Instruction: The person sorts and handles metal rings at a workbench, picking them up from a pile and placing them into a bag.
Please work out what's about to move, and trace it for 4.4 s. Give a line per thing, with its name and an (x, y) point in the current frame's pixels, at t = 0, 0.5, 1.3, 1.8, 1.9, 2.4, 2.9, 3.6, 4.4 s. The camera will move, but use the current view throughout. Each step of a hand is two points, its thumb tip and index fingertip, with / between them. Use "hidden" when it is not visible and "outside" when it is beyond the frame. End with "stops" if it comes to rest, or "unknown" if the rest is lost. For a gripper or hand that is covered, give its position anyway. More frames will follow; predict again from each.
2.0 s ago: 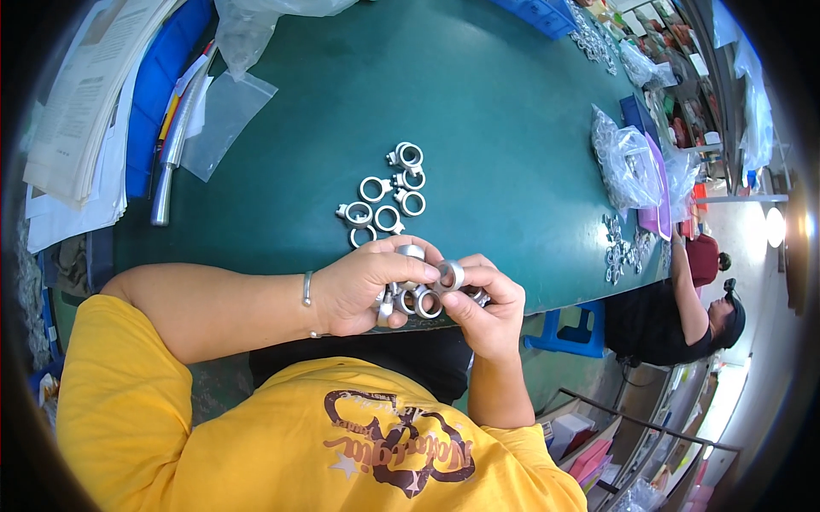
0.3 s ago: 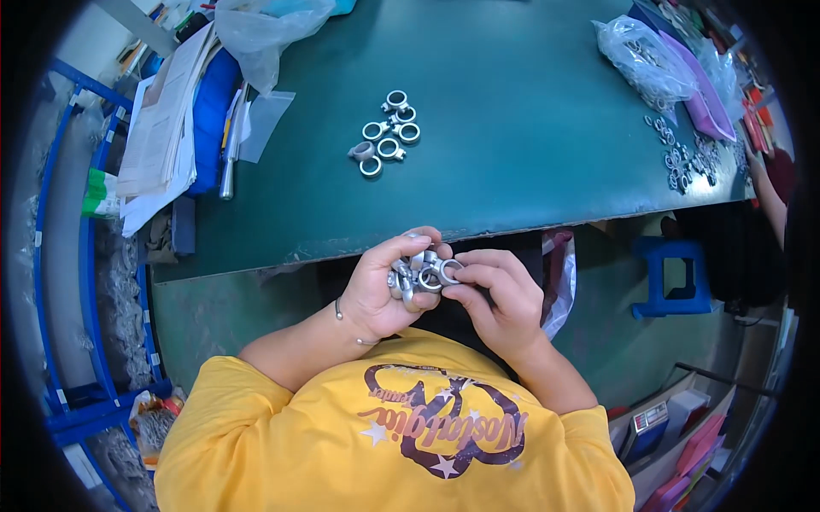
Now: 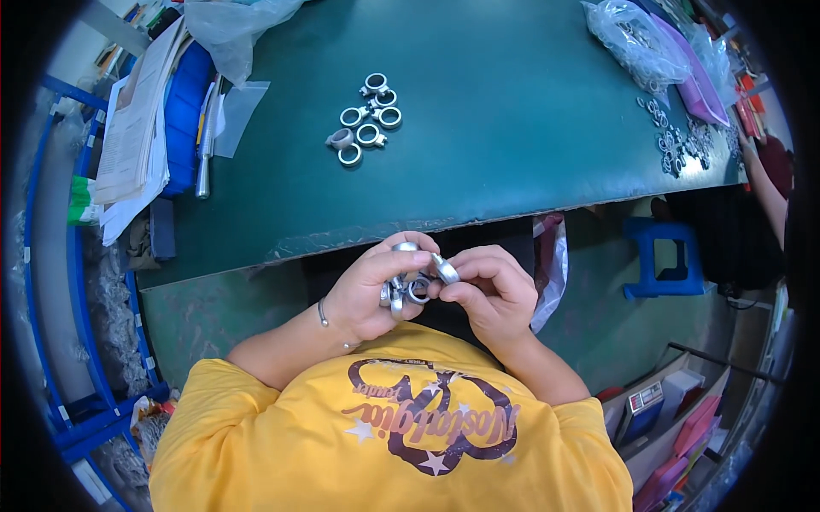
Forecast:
bunch of metal rings: (404, 285) (399, 278) (401, 270) (399, 275) (403, 273) (410, 271) (402, 285) (407, 291) (383, 259)
metal ring clamp: (445, 269) (443, 268) (448, 265) (531, 187) (605, 105) hidden hidden hidden hidden
metal ring clamp: hidden hidden hidden hidden hidden (423, 234) (459, 239) (449, 256) (493, 222)
left hand: (420, 248)/(427, 245) (424, 255)/(431, 250) (437, 264)/(434, 258) (400, 237)/(446, 239) (406, 232)/(449, 237) (401, 207)/(443, 239) (418, 235)/(438, 250) (432, 256)/(442, 257) (381, 219)/(416, 226)
right hand: (441, 288)/(457, 271) (440, 283)/(457, 268) (459, 273)/(458, 257) (546, 179)/(539, 170) (617, 110)/(611, 103) (437, 228)/(428, 206) (455, 264)/(457, 249) (442, 276)/(452, 260) (498, 217)/(477, 207)

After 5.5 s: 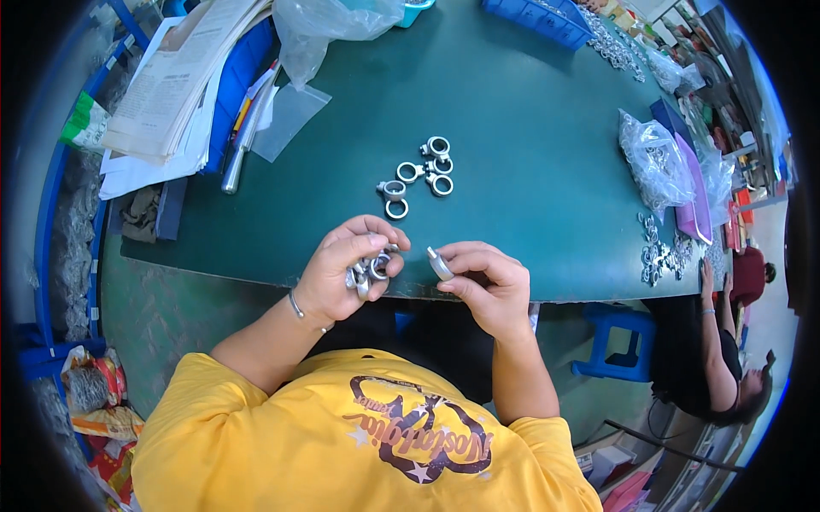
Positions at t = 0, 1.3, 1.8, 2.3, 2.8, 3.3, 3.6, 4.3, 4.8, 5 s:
metal ring clamp: (441, 186) (441, 186) (454, 227) (465, 253) (499, 244) (510, 238) hidden hidden hidden hidden
metal ring clamp: (407, 172) (407, 172) (407, 172) (407, 172) (407, 172) (407, 172) (407, 172) (447, 245) (476, 255) (479, 256)
right hand: (441, 282)/(449, 268) (466, 233)/(466, 230) (452, 242)/(460, 231) (459, 269)/(471, 262) (513, 246)/(503, 249) (512, 242)/(498, 237) (491, 223)/(485, 214) (450, 259)/(457, 248) (482, 255)/(470, 243) (482, 256)/(475, 240)

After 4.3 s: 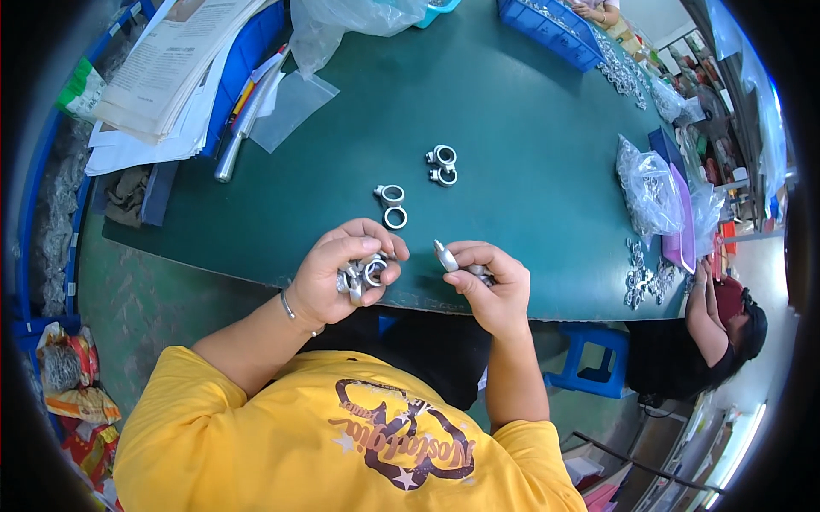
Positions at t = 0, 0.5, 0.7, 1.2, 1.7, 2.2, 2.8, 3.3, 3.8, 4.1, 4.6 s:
bunch of metal rings: (361, 275) (359, 272) (360, 273) (358, 267) (351, 260) (347, 265) (352, 266) (351, 264) (352, 264) (351, 266) (357, 271)
metal ring clamp: (446, 257) (475, 270) (478, 271) (521, 309) hidden hidden hidden hidden hidden hidden hidden
metal ring clamp: (395, 218) (395, 218) (395, 218) (395, 218) (395, 218) (397, 215) (464, 272) (483, 282) (481, 285) (488, 285) hidden
metal ring clamp: (392, 195) (392, 195) (392, 195) (392, 195) (392, 195) (392, 195) (392, 195) (392, 195) (392, 195) (392, 195) (414, 214)
left hand: (368, 235)/(383, 245) (364, 233)/(382, 243) (367, 233)/(382, 245) (362, 230)/(379, 241) (356, 225)/(373, 235) (346, 227)/(365, 238) (352, 228)/(369, 239) (350, 226)/(367, 238) (352, 227)/(369, 238) (349, 229)/(367, 240) (357, 230)/(374, 242)
right hand: (446, 271)/(454, 261) (479, 269)/(468, 257) (478, 271)/(473, 254) (522, 305)/(525, 289) (501, 355)/(501, 350) (408, 241)/(414, 228) (469, 279)/(470, 263) (482, 276)/(477, 268) (476, 282)/(481, 268) (474, 276)/(486, 256) (418, 228)/(423, 219)

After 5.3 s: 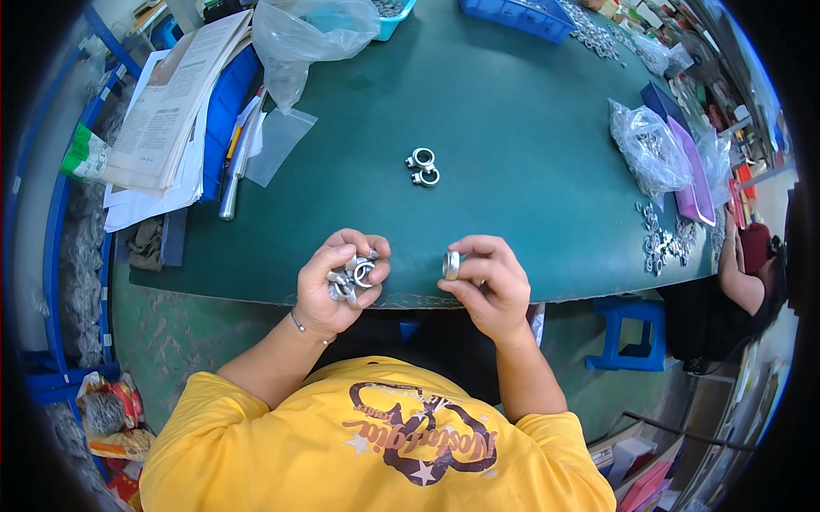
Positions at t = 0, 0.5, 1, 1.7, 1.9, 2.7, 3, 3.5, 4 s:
metal ring clamp: (451, 265) (482, 255) hidden hidden hidden hidden hidden hidden hidden
metal ring clamp: (424, 157) (424, 157) (422, 157) (471, 252) (463, 258) (506, 265) (515, 261) hidden hidden
metal ring clamp: (428, 177) (428, 177) (428, 177) (428, 177) (428, 177) (428, 177) (428, 177) (445, 231) (464, 254)
right hand: (446, 278)/(456, 266) (483, 252)/(469, 245) (433, 175)/(435, 165) (467, 268)/(474, 260) (462, 276)/(470, 268) (509, 271)/(489, 256) (532, 248)/(516, 244) (454, 227)/(455, 219) (472, 250)/(471, 246)

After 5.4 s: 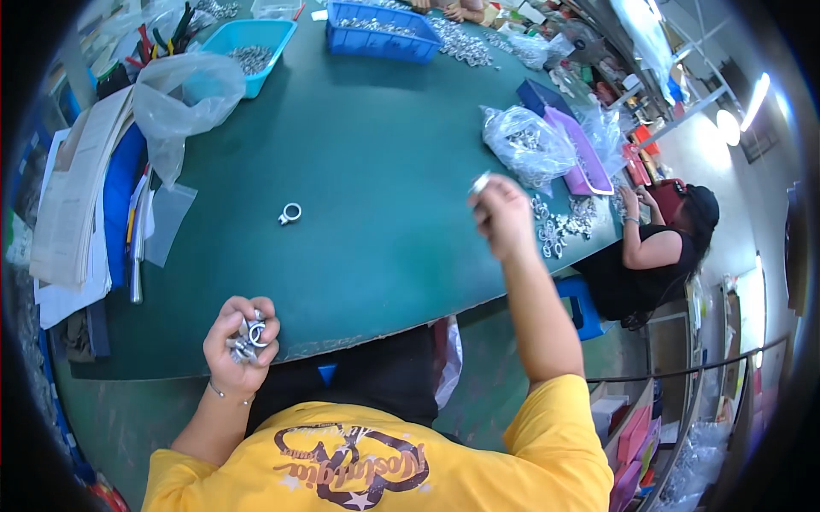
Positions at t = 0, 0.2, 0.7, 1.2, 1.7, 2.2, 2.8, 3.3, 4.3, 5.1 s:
bunch of metal rings: (247, 339) (246, 340) (252, 342) (251, 342) (250, 341) (249, 340) (245, 337) (344, 375) (355, 392) (354, 390)
metal ring clamp: (291, 212) (291, 212) (290, 217) (340, 293) (369, 299) (377, 294) (450, 335) hidden hidden hidden
left hand: (236, 311)/(248, 316) (236, 311)/(248, 316) (242, 313)/(254, 317) (239, 312)/(254, 315) (238, 310)/(252, 314) (237, 311)/(251, 315) (231, 309)/(248, 314) (337, 338)/(370, 338) (371, 363)/(385, 368) (365, 380)/(376, 370)
right hand: (475, 197)/(470, 193) (528, 151)/(524, 149) (309, 212)/(308, 204) (353, 293)/(374, 284) (380, 295)/(378, 282) (384, 293)/(375, 284) (449, 333)/(435, 327) (459, 346)/(458, 342) (388, 380)/(392, 370) (400, 389)/(416, 369)

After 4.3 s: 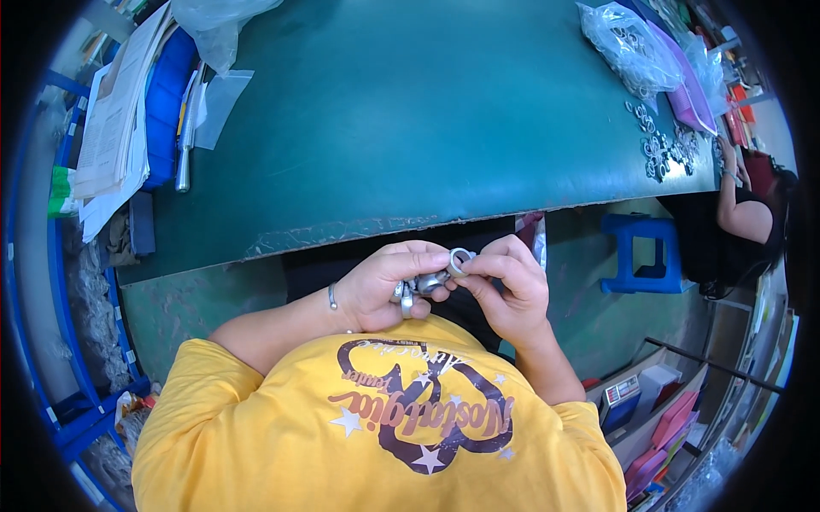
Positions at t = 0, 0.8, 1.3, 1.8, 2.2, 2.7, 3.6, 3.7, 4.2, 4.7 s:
bunch of metal rings: (418, 287) (417, 285) (412, 281) (411, 279) (409, 279) (406, 302) (414, 267) (415, 270) (412, 268) (409, 275)
metal ring clamp: (460, 262) (478, 270) (489, 264) (497, 264) (476, 274) (483, 273) (496, 270) (500, 272) (494, 271) hidden
metal ring clamp: hidden hidden hidden hidden (441, 271) (469, 266) (467, 266) (467, 268) (456, 270) (499, 259)
left hand: (442, 252)/(459, 262) (432, 274)/(448, 263) (423, 263)/(441, 257) (425, 244)/(438, 252) (427, 240)/(447, 248) (448, 265)/(453, 271) (452, 271)/(452, 256) (452, 270)/(455, 258) (447, 275)/(444, 256) (424, 238)/(454, 238)
right hand: (460, 277)/(466, 263) (473, 289)/(496, 266) (487, 262)/(480, 244) (494, 273)/(489, 241) (445, 268)/(454, 262) (466, 259)/(470, 249) (469, 260)/(477, 247) (469, 261)/(483, 248) (465, 275)/(476, 256) (505, 259)/(492, 226)

